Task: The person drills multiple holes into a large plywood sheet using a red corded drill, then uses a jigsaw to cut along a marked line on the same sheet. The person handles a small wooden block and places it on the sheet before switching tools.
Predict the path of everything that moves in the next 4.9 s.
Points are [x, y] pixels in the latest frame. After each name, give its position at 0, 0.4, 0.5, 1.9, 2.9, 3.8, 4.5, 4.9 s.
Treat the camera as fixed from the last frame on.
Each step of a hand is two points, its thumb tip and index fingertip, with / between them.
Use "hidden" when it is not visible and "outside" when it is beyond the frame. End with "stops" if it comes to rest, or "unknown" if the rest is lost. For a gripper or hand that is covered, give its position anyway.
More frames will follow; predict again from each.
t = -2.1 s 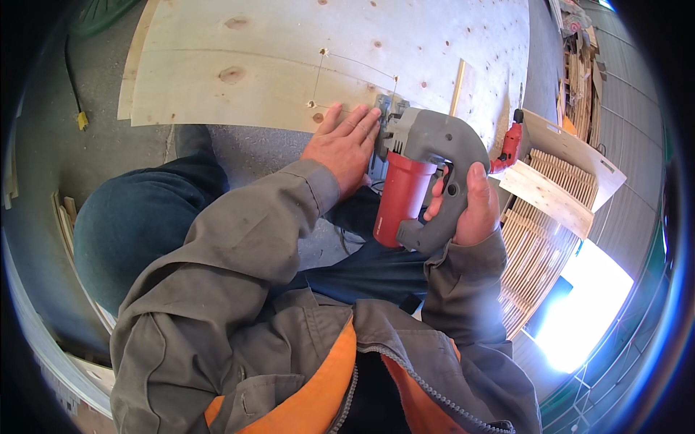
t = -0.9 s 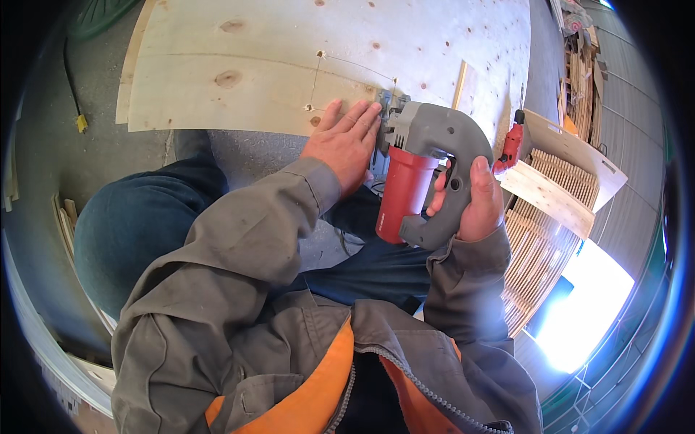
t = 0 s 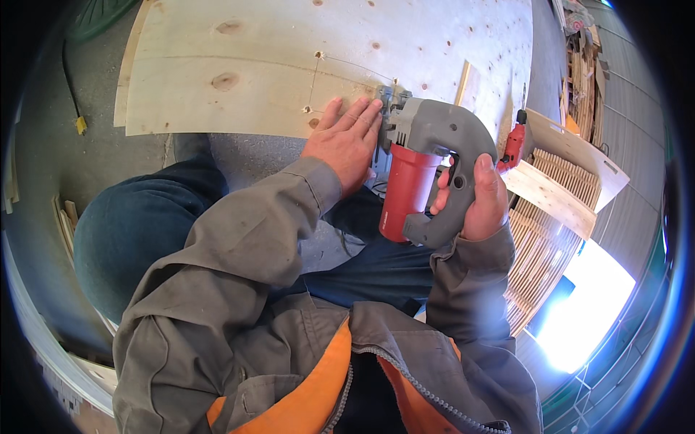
red and grey jigsaw: [432, 155] [433, 153] [433, 152] [435, 144] [438, 138] [439, 133] stops

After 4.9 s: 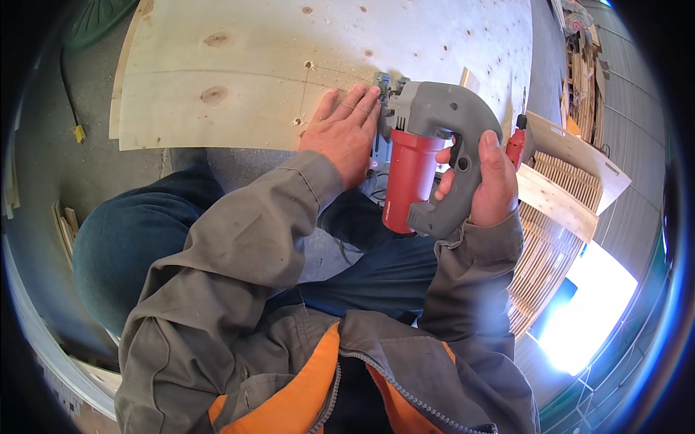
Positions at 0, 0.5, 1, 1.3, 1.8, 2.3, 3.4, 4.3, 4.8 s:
red and grey jigsaw: [435, 141] [435, 139] [433, 139] [435, 141] [431, 147] [428, 145] [474, 192] [358, 236] [340, 223]
left hand: [369, 155]/[375, 102] [370, 153]/[375, 100] [368, 151]/[375, 101] [366, 151]/[375, 101] [363, 97]/[367, 61] outside outside outside outside
right hand: [495, 129]/[454, 134] [493, 127]/[454, 130] [479, 128]/[453, 130] [465, 131]/[449, 133] [448, 118]/[439, 128] [438, 129]/[435, 130] [519, 206]/[504, 186] [395, 261]/[389, 232] [374, 246]/[373, 213]

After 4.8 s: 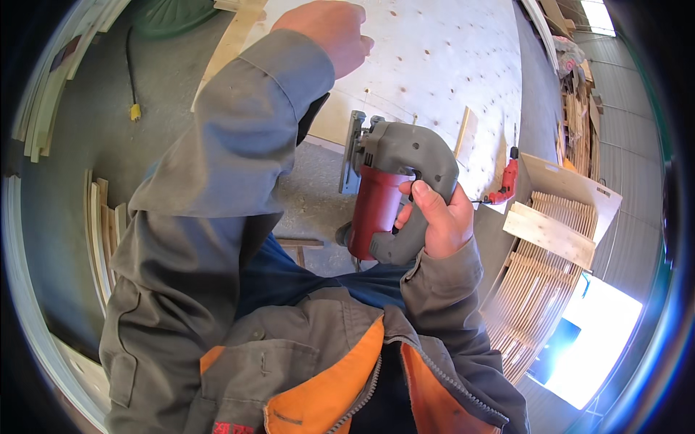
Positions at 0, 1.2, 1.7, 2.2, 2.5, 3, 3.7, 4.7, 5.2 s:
red and grey jigsaw: [396, 177] [382, 163] [382, 162] [382, 159] [381, 157] [381, 153] [381, 146] [384, 140] [384, 136]
left hand: [364, 40]/[353, 18] [332, 163]/[343, 127] [338, 144]/[341, 127] [338, 145]/[342, 130] [336, 145]/[342, 128] [330, 154]/[343, 122] [332, 149]/[346, 119] [331, 146]/[347, 114] [336, 135]/[349, 112]
right hand: [422, 183]/[415, 176] [437, 146]/[403, 163] [437, 145]/[404, 163] [436, 141]/[403, 161] [436, 139]/[404, 157] unknown

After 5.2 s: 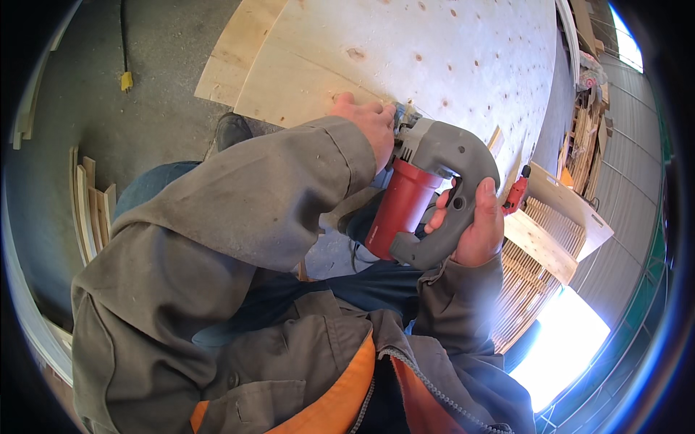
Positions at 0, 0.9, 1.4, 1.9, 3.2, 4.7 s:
red and grey jigsaw: [430, 176] [434, 170] [435, 167] [437, 164] [441, 154] [440, 165]
left hand: [368, 148]/[385, 121] [370, 146]/[384, 120] [370, 143]/[387, 113] [375, 138]/[389, 110] [374, 133]/[391, 102] [367, 118]/[358, 86]
right hand: [495, 179]/[453, 181] [498, 173]/[456, 179] [499, 168]/[460, 173] [500, 165]/[460, 171] [504, 153]/[463, 156] [461, 129]/[436, 143]

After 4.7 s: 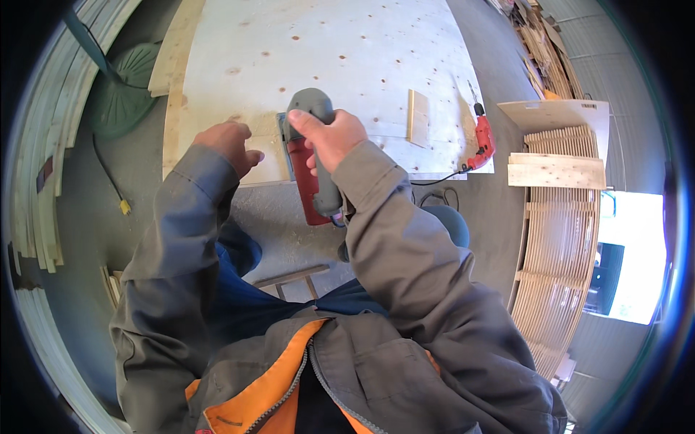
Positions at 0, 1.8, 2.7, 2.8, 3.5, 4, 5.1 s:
red and grey jigsaw: [311, 150] [316, 150] [375, 118] [383, 120] [407, 119] [392, 116] [389, 115]
left hand: [255, 154]/[243, 138] [257, 88]/[237, 69] stops
right hand: [292, 115]/[305, 137] [318, 129]/[332, 135] [416, 111]/[410, 104] [425, 114]/[418, 104] [439, 127]/[433, 107] [430, 124]/[420, 103] [401, 126]/[403, 106]

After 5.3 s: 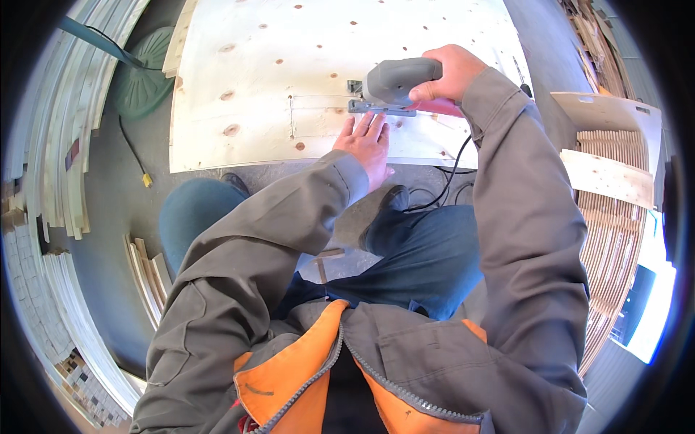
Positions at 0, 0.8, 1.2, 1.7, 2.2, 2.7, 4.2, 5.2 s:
red and grey jigsaw: [400, 86] [399, 84] [400, 85] [398, 84] [394, 84] [391, 84] [376, 80] [367, 79]
left hand: [388, 168]/[383, 123] [384, 163]/[379, 121] [384, 164]/[379, 121] [382, 164]/[378, 121] [379, 164]/[377, 122] [376, 164]/[373, 121] [368, 163]/[364, 119] [362, 162]/[358, 119]
right hand: [414, 97]/[422, 76] [410, 94]/[425, 76] [411, 93]/[426, 76] [409, 96]/[424, 76] [405, 92]/[420, 74] [401, 92]/[418, 73] [387, 89]/[406, 68] [379, 89]/[396, 65]

